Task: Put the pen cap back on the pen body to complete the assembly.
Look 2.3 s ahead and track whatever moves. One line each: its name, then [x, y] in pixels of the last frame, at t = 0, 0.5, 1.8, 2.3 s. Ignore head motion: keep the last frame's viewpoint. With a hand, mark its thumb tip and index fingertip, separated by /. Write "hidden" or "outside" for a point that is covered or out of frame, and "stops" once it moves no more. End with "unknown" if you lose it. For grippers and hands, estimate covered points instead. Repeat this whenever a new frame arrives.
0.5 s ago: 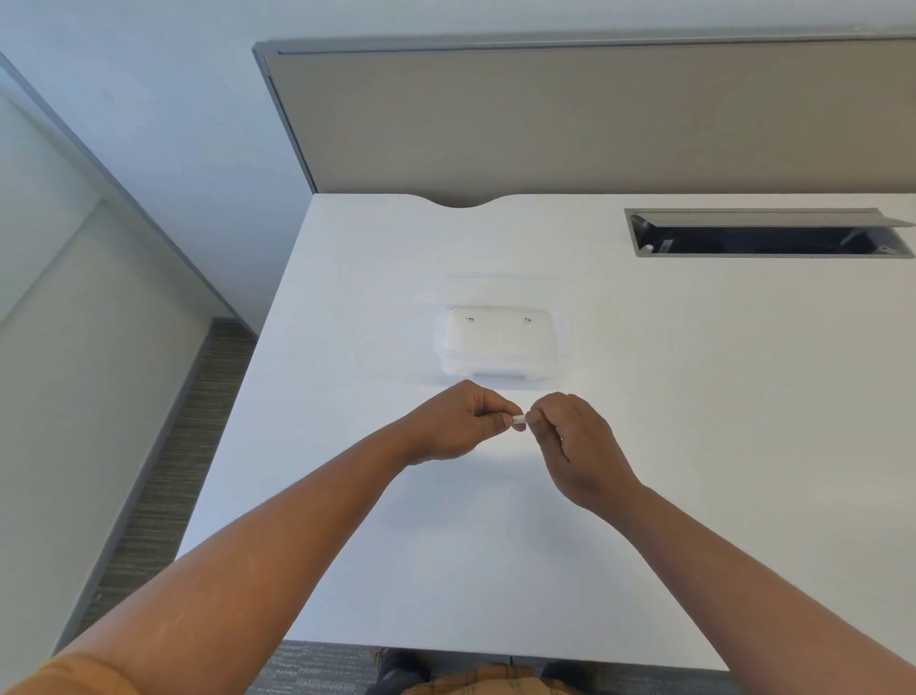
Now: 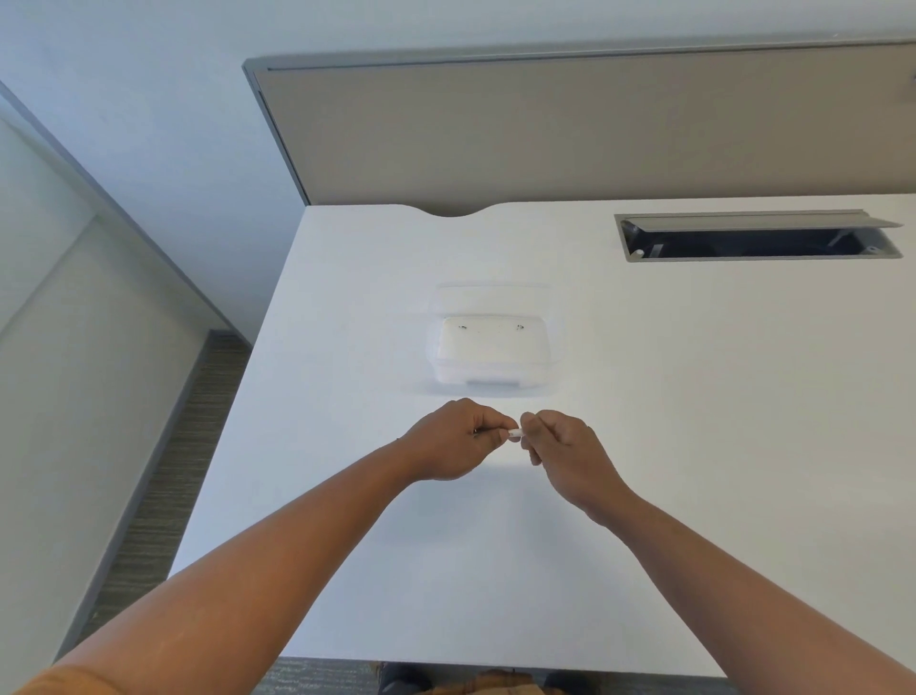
white pen with black cap: [510, 433] [488, 431] stops
left hand: [507, 429]/[527, 438] [514, 434]/[526, 437] [440, 431]/[452, 425] [439, 437]/[448, 424]
right hand: [526, 416]/[531, 453] [528, 426]/[533, 452] [537, 435]/[535, 434] [538, 437]/[536, 433]

